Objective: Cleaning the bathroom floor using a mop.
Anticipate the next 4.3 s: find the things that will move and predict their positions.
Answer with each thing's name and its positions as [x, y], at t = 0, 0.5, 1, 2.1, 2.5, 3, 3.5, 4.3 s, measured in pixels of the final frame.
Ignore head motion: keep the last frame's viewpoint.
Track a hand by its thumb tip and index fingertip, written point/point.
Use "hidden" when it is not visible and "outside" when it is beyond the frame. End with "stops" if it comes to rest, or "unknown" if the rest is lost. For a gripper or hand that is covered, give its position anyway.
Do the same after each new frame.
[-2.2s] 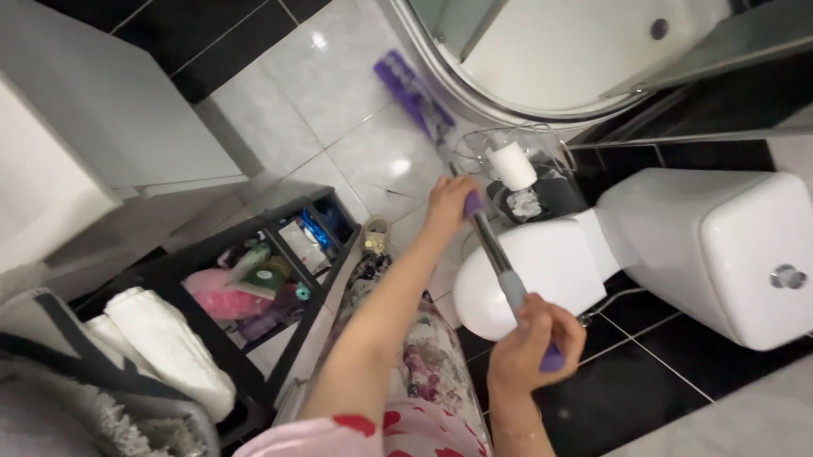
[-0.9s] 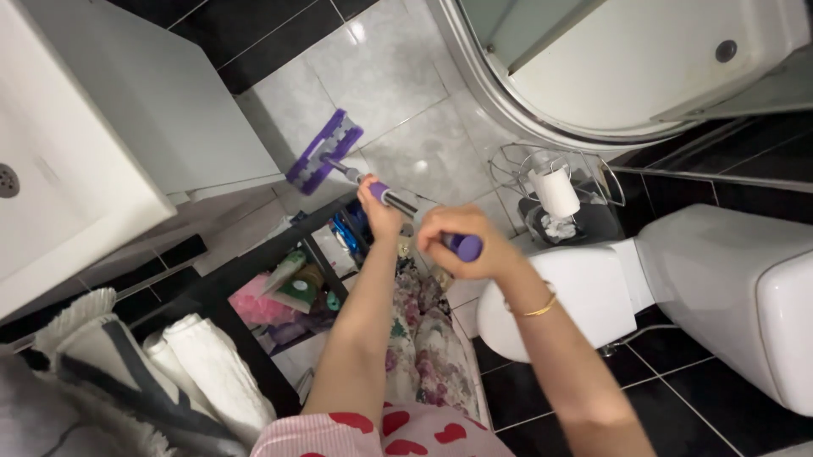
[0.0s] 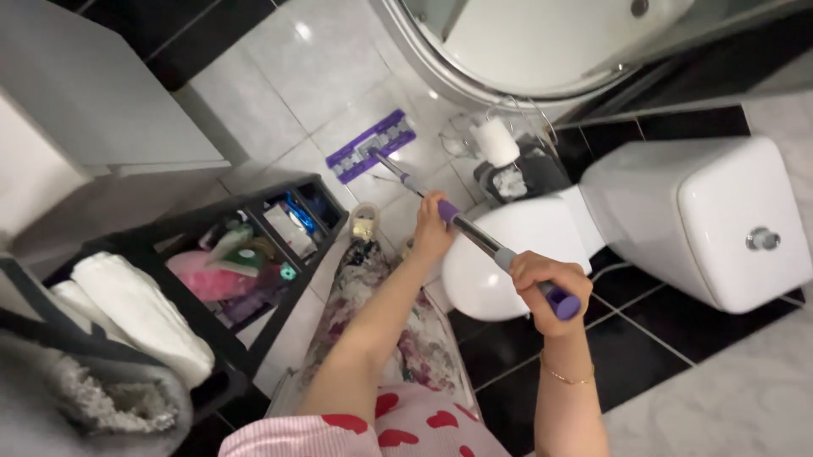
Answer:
purple flat mop with metal handle: [447, 211] [455, 272] [430, 310] [430, 415] [475, 435] outside outside [438, 291]
left hand: [453, 221]/[443, 197] [453, 277]/[452, 254] [421, 304]/[431, 287] [412, 385]/[425, 366] outside/[502, 445] outside outside outside/[463, 453]
right hand: [519, 284]/[524, 285] [514, 355]/[514, 356] [480, 418]/[482, 423] outside outside outside outside outside

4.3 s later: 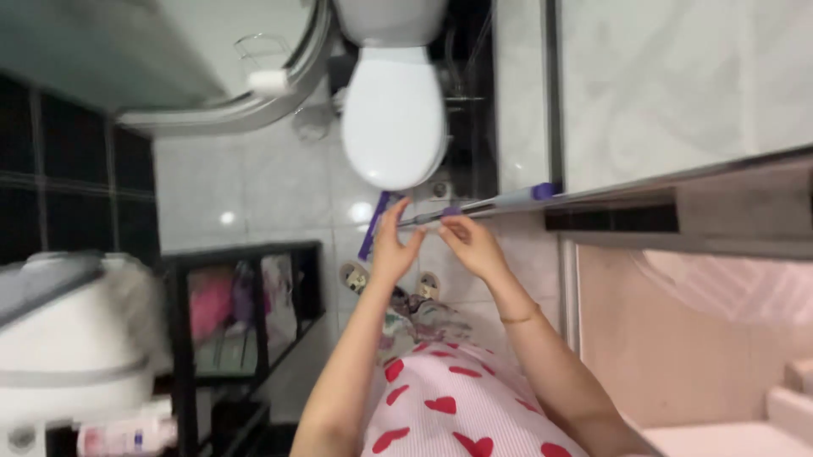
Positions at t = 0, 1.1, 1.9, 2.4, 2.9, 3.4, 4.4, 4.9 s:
black tiered storage cart with toiletries and folded rug: [210, 317] [230, 309] [223, 245] [200, 189] [154, 191] [113, 212] [84, 200] [84, 200]
left hand: [422, 229]/[405, 199] [180, 405]/[161, 420] [132, 334]/[117, 346] [58, 261]/[43, 267] outside outside outside [31, 256]/outside
right hand: [443, 231]/[446, 223] [187, 259]/[182, 236] [174, 169]/[170, 146] [124, 89]/[119, 62] [44, 79]/[44, 57] outside outside [43, 210]/[19, 180]

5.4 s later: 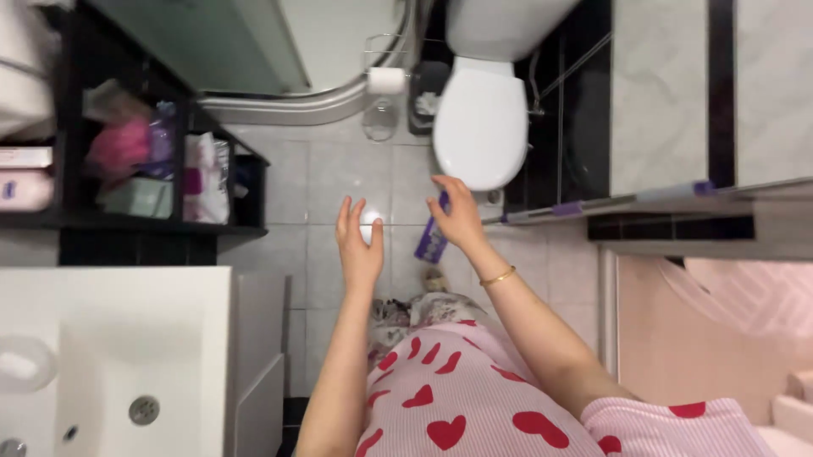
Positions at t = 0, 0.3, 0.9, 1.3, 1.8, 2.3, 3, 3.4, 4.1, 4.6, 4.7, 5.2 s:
purple flat mop with metal handle: [568, 209] [568, 209] [520, 216] [509, 232] [517, 253] [502, 242] [481, 237] [476, 266] [442, 230] [446, 233] [461, 240] [496, 255]
left hand: [379, 222]/[362, 201] [461, 211]/[452, 188] [613, 215]/[615, 183] [583, 226]/[577, 213] [588, 258]/[587, 247] [570, 258]/[573, 246] [524, 257]/[523, 249] [514, 284]/[514, 279] [495, 224]/[488, 236] [489, 230]/[483, 224] [500, 242]/[494, 233] [548, 274]/[544, 260]
right hand: [430, 200]/[435, 178] [519, 207]/[527, 191] [617, 202]/[624, 194] [649, 208]/[641, 225] [655, 242]/[654, 267] [642, 260]/[630, 276] [570, 248]/[577, 263] [551, 282]/[564, 296] [523, 258]/[537, 264] [522, 244]/[525, 249] [539, 253]/[545, 258] [584, 285]/[596, 295]

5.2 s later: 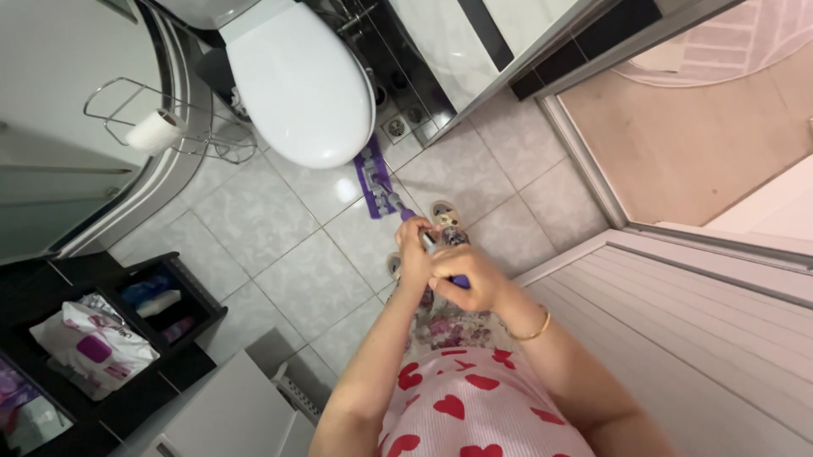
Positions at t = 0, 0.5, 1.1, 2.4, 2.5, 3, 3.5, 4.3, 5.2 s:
purple flat mop with metal handle: [408, 216] [428, 229] [430, 250] [499, 222] [507, 212] [570, 192] [619, 154] [658, 210] [619, 170]
left hand: [441, 234]/[426, 225] [462, 249]/[454, 243] [450, 272]/[465, 270] [540, 238]/[519, 245] [540, 228]/[520, 235] [568, 202]/[550, 208] [600, 158]/[583, 168] [637, 223]/[627, 222] [586, 169]/[582, 171]
right hand: [432, 284]/[455, 283] [468, 285]/[466, 292] [488, 297]/[483, 316] [570, 292]/[572, 308] [574, 284]/[576, 298] [631, 245]/[639, 257] [649, 207]/[671, 212] [717, 236]/[735, 256] [669, 196]/[692, 208]

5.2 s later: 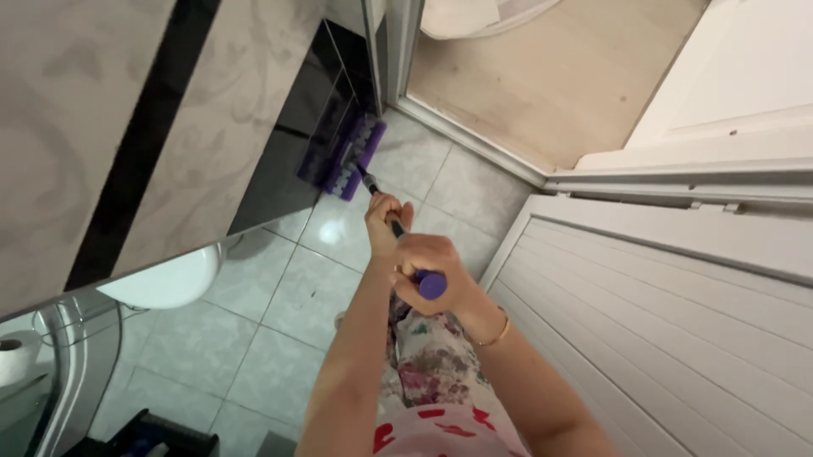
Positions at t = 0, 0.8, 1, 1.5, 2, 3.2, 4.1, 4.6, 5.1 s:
purple flat mop with metal handle: [393, 221] [492, 267] [506, 268] [469, 203] [455, 176] [449, 192] [442, 260] [462, 220] [453, 190]
left hand: [401, 204]/[393, 212] [507, 265]/[492, 266] [527, 261]/[507, 264] [484, 206]/[470, 206] [471, 185]/[457, 182] [459, 200]/[449, 195] [456, 267]/[443, 265] [474, 230]/[462, 223] [463, 202]/[451, 197]
right hand: [396, 269]/[423, 273] [533, 306]/[551, 330] [582, 317]/[584, 345] [492, 245]/[497, 265] [472, 188]/[482, 208] [464, 213]/[472, 239] [474, 294]/[480, 324] [485, 264]/[489, 295] [463, 222]/[469, 247]

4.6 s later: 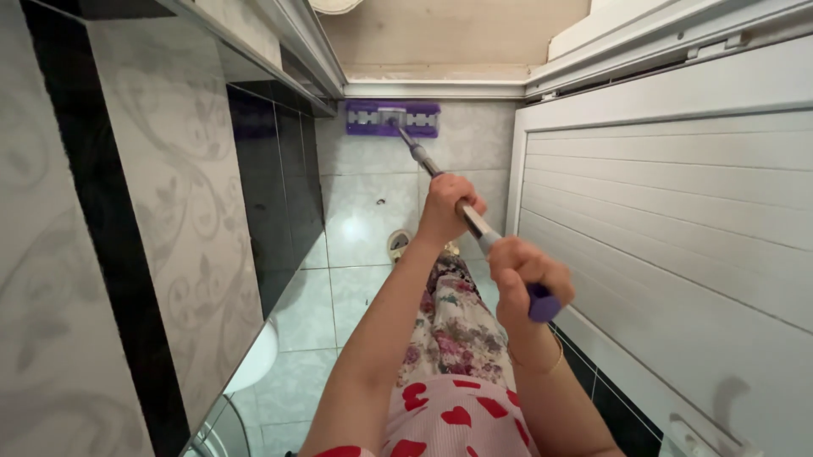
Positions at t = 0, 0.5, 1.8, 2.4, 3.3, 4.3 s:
purple flat mop with metal handle: [465, 211] [441, 184] [454, 246] [495, 212] [488, 204] [469, 165]
left hand: [481, 201]/[467, 203] [457, 178]/[444, 180] [467, 227]/[454, 234] [491, 210]/[481, 210] [480, 206]/[472, 204] [461, 166]/[449, 169]
right hand: [508, 264]/[526, 287] [467, 230]/[485, 248] [489, 326]/[512, 346] [551, 270]/[562, 291] [544, 268]/[556, 290] [505, 217]/[518, 226]

